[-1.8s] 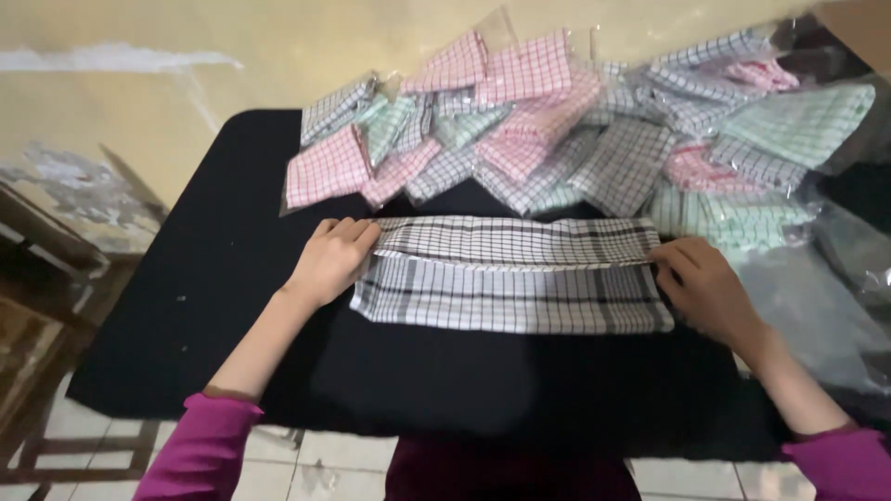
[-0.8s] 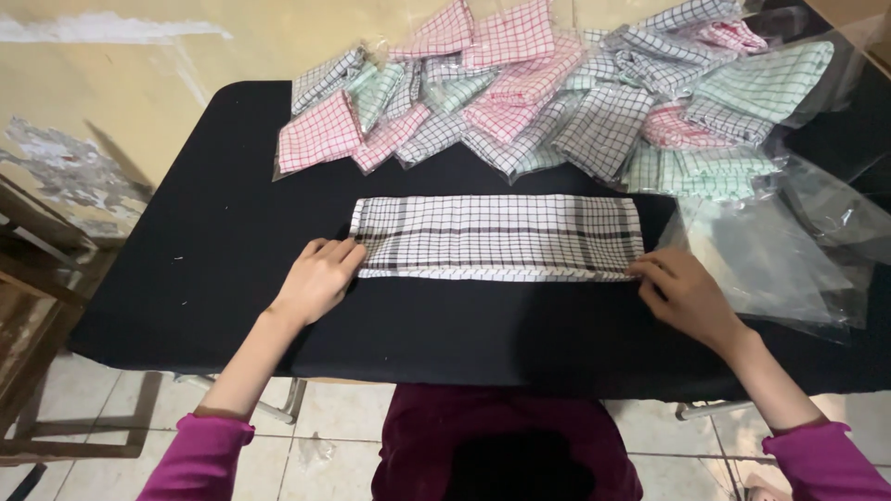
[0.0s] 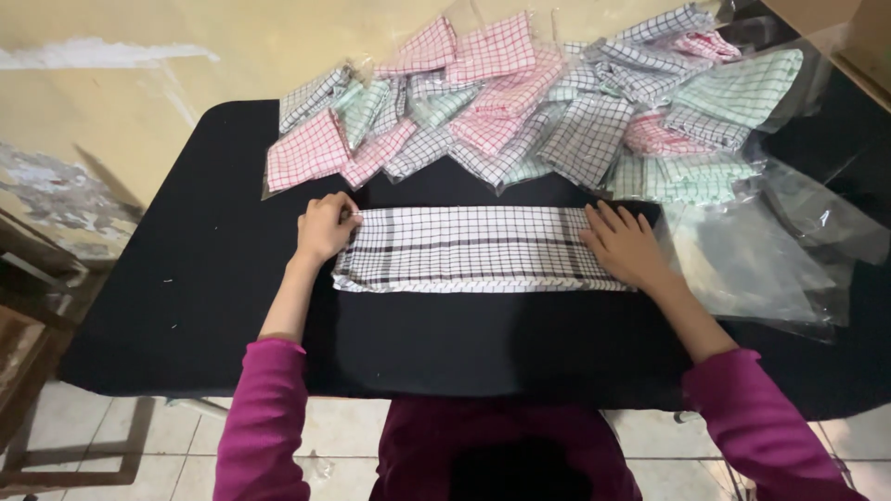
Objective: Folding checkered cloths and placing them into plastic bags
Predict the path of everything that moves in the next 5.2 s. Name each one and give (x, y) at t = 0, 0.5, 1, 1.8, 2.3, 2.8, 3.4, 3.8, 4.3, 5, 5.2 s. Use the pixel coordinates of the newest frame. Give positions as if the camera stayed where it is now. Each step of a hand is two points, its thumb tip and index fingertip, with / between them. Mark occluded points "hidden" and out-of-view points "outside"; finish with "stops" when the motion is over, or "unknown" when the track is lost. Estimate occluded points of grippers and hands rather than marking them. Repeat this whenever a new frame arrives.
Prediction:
black-and-white checkered cloth: (482, 249) (489, 252) (434, 251) (438, 249) (429, 244) (435, 243) stops
left hand: (360, 220)/(356, 215) (378, 211)/(381, 205) (522, 204)/(513, 203) (492, 210)/(482, 200) (486, 225)/(484, 220) (513, 297)/(510, 270) (554, 279)/(553, 278) (564, 275)/(560, 278) (555, 277)/(551, 283) (565, 284)/(560, 281) (512, 250)/(504, 217)
right hand: (582, 232)/(586, 211) (603, 251)/(627, 248) (512, 257)/(510, 214) (509, 280)/(494, 263) (543, 268)/(531, 252) (522, 227)/(539, 231) (536, 219)/(539, 220) (533, 206)/(540, 184) (523, 197)/(521, 190) (525, 204)/(526, 196) (539, 205)/(542, 192)

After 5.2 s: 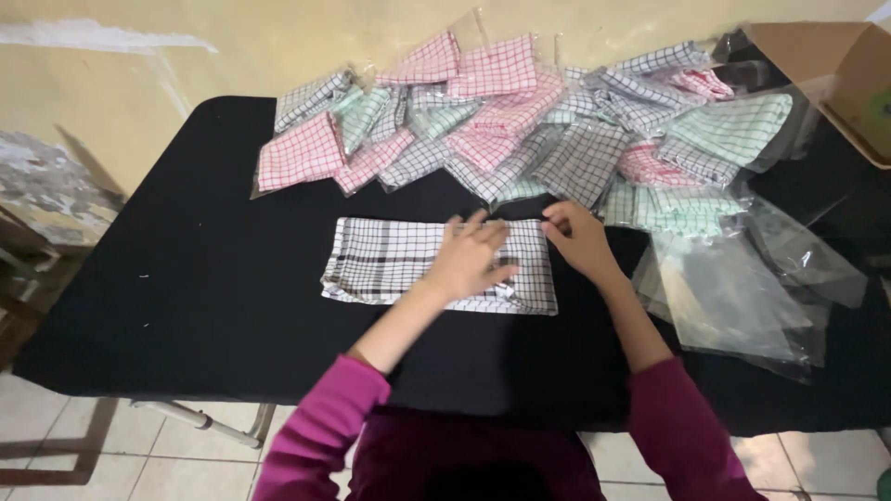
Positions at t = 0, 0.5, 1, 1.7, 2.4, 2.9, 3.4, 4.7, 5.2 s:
black-and-white checkered cloth: (439, 264) (437, 263) (413, 261) (410, 260) (410, 264) (412, 262) (406, 264) (370, 263) (369, 262)
left hand: (514, 271)/(508, 237) (493, 288)/(485, 242) (466, 211)/(456, 201) (439, 223)/(429, 212) (423, 228)/(419, 221) (424, 296)/(423, 252) (336, 231)/(341, 222) (348, 239)/(345, 229) (351, 242)/(342, 228)
right hand: (542, 226)/(545, 214) (536, 296)/(549, 252) (446, 293)/(436, 254) (456, 304)/(443, 273) (467, 291)/(467, 271) (466, 246)/(463, 228) (453, 281)/(480, 276) (373, 424)/(347, 426) unknown

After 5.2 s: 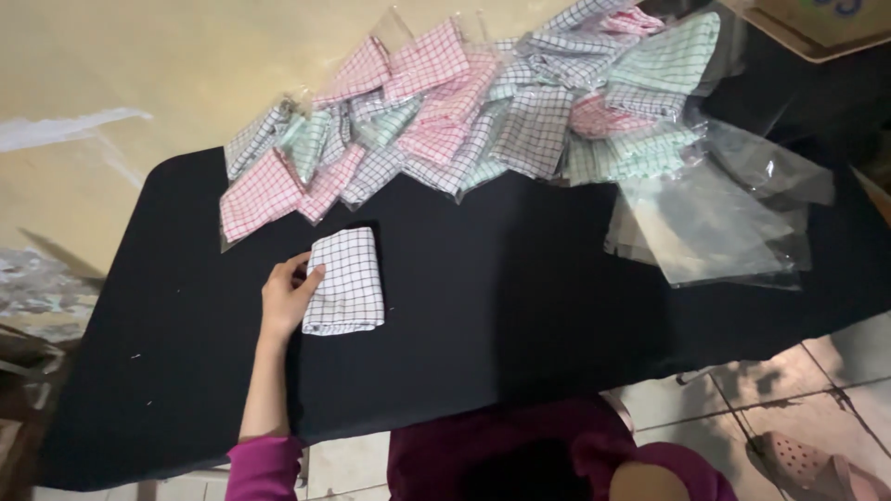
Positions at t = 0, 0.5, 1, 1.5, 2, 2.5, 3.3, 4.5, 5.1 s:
clear plastic bag: hidden hidden (705, 225) (639, 216) (450, 286) (439, 293) (448, 286) (376, 269) (412, 280)
left hand: (321, 267)/(310, 255) (318, 267)/(308, 256) (322, 268)/(311, 256) (313, 258)/(303, 247) (373, 253)/(444, 285) (405, 275)/(419, 269) (394, 284)/(434, 288) (385, 283)/(378, 254) (375, 289)/(345, 252)

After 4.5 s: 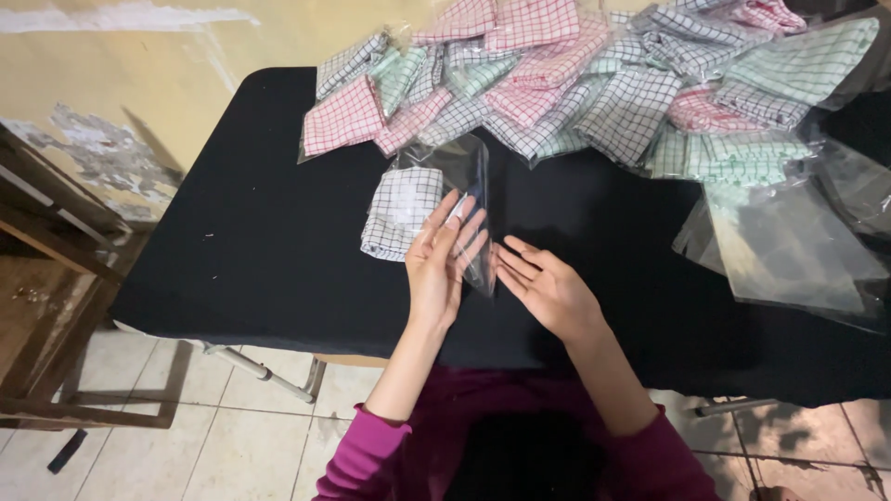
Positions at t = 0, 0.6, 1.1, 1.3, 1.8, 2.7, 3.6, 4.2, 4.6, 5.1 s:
black-and-white checkered cloth: (402, 213) (402, 213) (402, 213) (402, 213) (402, 213) (402, 213) (402, 213) (402, 213) (403, 209) (486, 223)
clear plastic bag: (445, 209) (479, 227) (486, 222) (487, 225) (494, 222) (495, 224) (435, 221) (310, 210) (302, 214) (337, 196)
left hand: (455, 222)/(453, 194) (446, 223)/(423, 183) (403, 207)/(403, 181) (387, 202)/(394, 179) (390, 202)/(391, 189) (400, 202)/(415, 185) (418, 218)/(420, 197) (293, 209)/(278, 188) (286, 211)/(272, 189) (308, 189)/(298, 166)
right hand: (525, 252)/(507, 236) (537, 235)/(516, 218) (529, 239)/(507, 212) (532, 240)/(515, 209) (542, 237)/(526, 203) (541, 231)/(527, 202) (491, 230)/(475, 202) (440, 204)/(457, 211) (420, 203)/(426, 190) (493, 199)/(491, 199)

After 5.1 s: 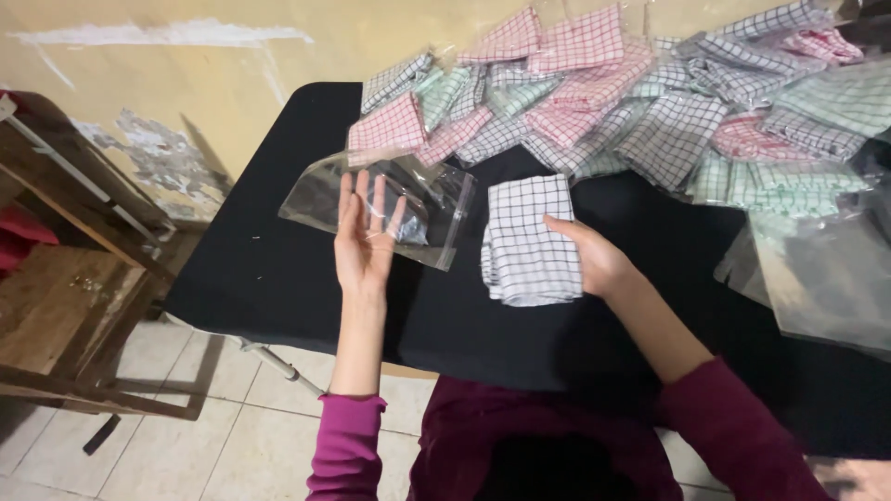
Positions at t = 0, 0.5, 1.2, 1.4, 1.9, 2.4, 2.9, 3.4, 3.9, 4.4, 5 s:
black-and-white checkered cloth: (530, 241) (550, 240) (551, 241) (552, 238) (544, 246) (576, 251) (567, 280) (564, 284) (568, 291) (578, 295) (566, 283)
clear plastic bag: (381, 207) (399, 211) (408, 213) (408, 213) (412, 213) (418, 211) (439, 185) (491, 181) (510, 186) (529, 179) (531, 194)
left hand: (356, 199)/(347, 177) (376, 201)/(368, 181) (385, 206)/(379, 185) (386, 208)/(380, 187) (391, 207)/(385, 187) (396, 201)/(389, 178) (424, 183)/(419, 155) (456, 193)/(469, 144) (527, 232)/(491, 159) (554, 271)/(516, 170) (492, 237)/(532, 201)
right hand: (532, 217)/(529, 217) (519, 281)/(530, 229) (489, 277)/(505, 235) (498, 256)/(514, 215) (550, 230)/(582, 212) (572, 242)/(578, 209) (567, 258)/(563, 247) (581, 234)/(553, 229) (570, 256)/(573, 217) (569, 247)/(608, 201) (580, 220)/(583, 223)

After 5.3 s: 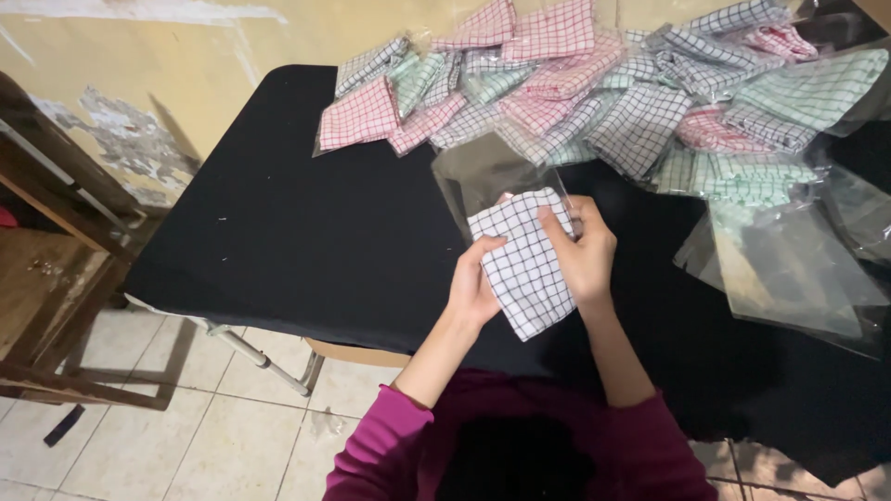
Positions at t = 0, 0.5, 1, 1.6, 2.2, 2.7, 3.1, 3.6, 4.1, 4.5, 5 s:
black-and-white checkered cloth: (525, 260) (501, 235) (523, 240) (476, 217) (472, 228) (474, 224) (480, 222) (473, 212) (474, 198) (530, 213) (534, 213)
clear plastic bag: (498, 188) (474, 204) (489, 217) (473, 196) (459, 204) (464, 210) (473, 211) (473, 212) (478, 211) (530, 229) (534, 229)
left hand: (504, 220)/(522, 215) (483, 205)/(495, 199) (446, 192)/(475, 190) (439, 199)/(474, 193) (425, 201)/(447, 181) (426, 212)/(456, 192) (435, 206)/(473, 199) (430, 225)/(474, 211) (433, 216)/(473, 197) (451, 207)/(445, 176) (487, 265)/(504, 252)
right hand: (542, 211)/(559, 202) (515, 292)/(497, 244) (531, 258)/(548, 233) (465, 268)/(456, 216) (458, 299)/(449, 242) (448, 298)/(454, 233) (454, 296)/(464, 232) (457, 300)/(465, 239) (539, 246)/(551, 216) (567, 250)/(575, 225) (576, 276)/(573, 270)

